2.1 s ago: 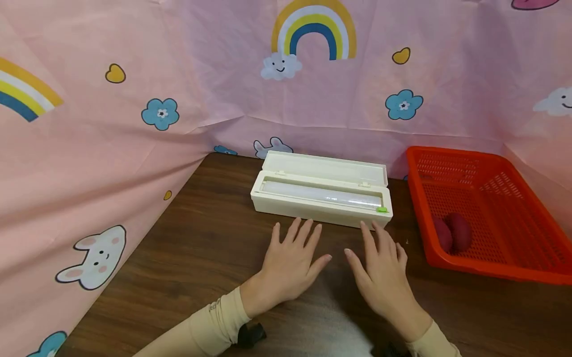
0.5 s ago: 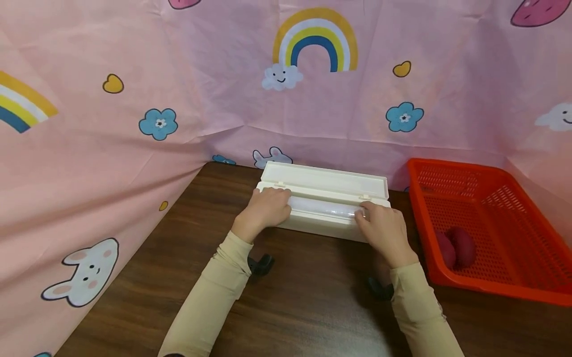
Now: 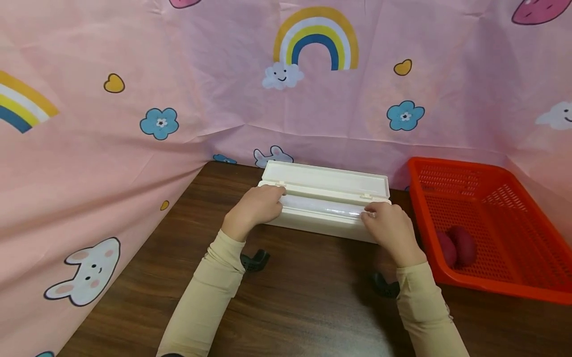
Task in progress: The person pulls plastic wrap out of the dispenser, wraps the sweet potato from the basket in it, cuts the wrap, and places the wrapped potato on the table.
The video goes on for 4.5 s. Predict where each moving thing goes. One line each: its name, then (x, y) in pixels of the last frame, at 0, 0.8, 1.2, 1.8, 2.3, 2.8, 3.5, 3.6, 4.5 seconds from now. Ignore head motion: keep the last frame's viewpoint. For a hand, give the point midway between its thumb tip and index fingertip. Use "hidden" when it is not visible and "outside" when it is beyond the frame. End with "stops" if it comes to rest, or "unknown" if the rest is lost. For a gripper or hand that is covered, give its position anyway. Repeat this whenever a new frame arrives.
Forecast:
clear plastic wrap sheet: (324, 208) (322, 207) (324, 206) (324, 205) (327, 204) (329, 203) (328, 201) stops
left hand: (272, 198) (276, 196) (276, 197) (273, 192) (275, 196) (277, 193) (277, 191) (276, 189) (270, 180)
right hand: (356, 210) (353, 210) (360, 209) (362, 209) (365, 203) (370, 206) (365, 197) (365, 196) (375, 189)

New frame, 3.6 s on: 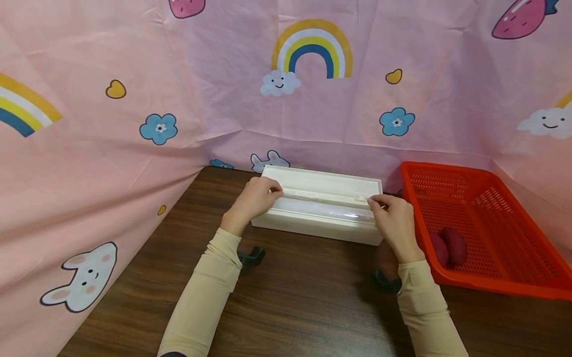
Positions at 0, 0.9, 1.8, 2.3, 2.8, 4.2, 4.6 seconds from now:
clear plastic wrap sheet: (325, 203) (325, 199) (326, 194) (327, 193) (329, 192) (319, 197) (311, 205)
left hand: (274, 193) (268, 184) (265, 173) (263, 169) (262, 167) (255, 165) (253, 177)
right hand: (360, 198) (370, 192) (380, 183) (388, 179) (396, 177) (372, 201) (353, 215)

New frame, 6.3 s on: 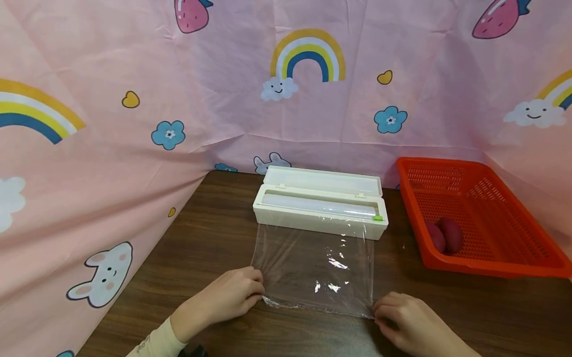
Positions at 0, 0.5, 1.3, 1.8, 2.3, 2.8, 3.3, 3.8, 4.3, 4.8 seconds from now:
purple sweet potato: (450, 234) (450, 234) (450, 234) (448, 233) (449, 233) (458, 226) (474, 208) (396, 218) (336, 248) (311, 265)
left hand: (253, 298) (258, 293) stops
right hand: (367, 323) (365, 327) (451, 220) (443, 220) (433, 235) (440, 226) (451, 213) (383, 234) (327, 262) (303, 279)

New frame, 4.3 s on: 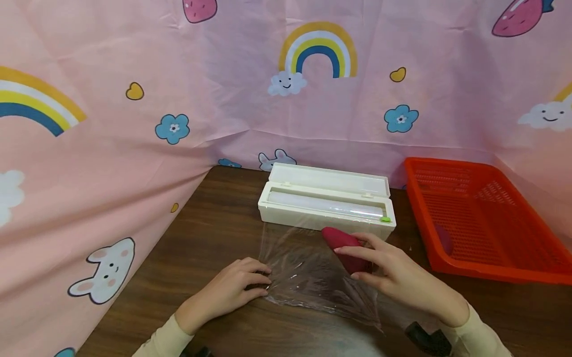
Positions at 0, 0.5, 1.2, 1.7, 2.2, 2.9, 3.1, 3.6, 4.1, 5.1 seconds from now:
purple sweet potato: (347, 251) (319, 267) (308, 274) (308, 274) (308, 273) (308, 274) (308, 273) (308, 274) (307, 274) (313, 274)
clear plastic wrap sheet: (316, 271) (320, 269) (319, 266) (320, 265) (320, 266) (322, 263) (322, 261) (321, 262) (323, 261) (328, 255)
left hand: (260, 289) (261, 290) (260, 290) (260, 292) (261, 294) (269, 288) (267, 281) (275, 288) (269, 274) (303, 268)
right hand: (336, 264) (309, 281) (299, 284) (299, 274) (299, 273) (299, 273) (299, 273) (299, 273) (299, 273) (302, 265)

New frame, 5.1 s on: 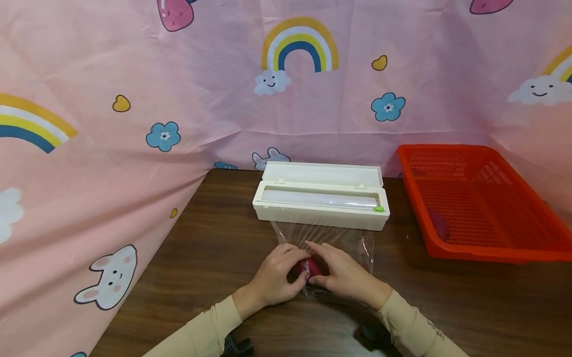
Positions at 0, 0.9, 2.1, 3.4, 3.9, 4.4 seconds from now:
clear plastic wrap sheet: (324, 249) (322, 253) (326, 256) (312, 247) (314, 242) (313, 240)
right hand: (299, 261) (316, 276) (350, 304) (296, 268) (296, 273) (299, 266)

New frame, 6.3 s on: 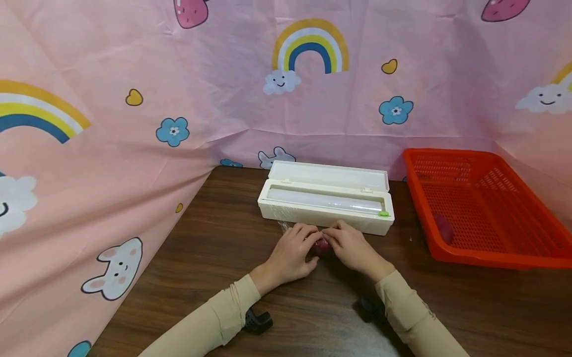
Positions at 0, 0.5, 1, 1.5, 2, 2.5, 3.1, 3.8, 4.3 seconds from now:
right hand: (314, 235) (318, 232) (319, 239) (320, 237) (320, 238) (323, 238) (321, 240) (322, 237) (354, 212)

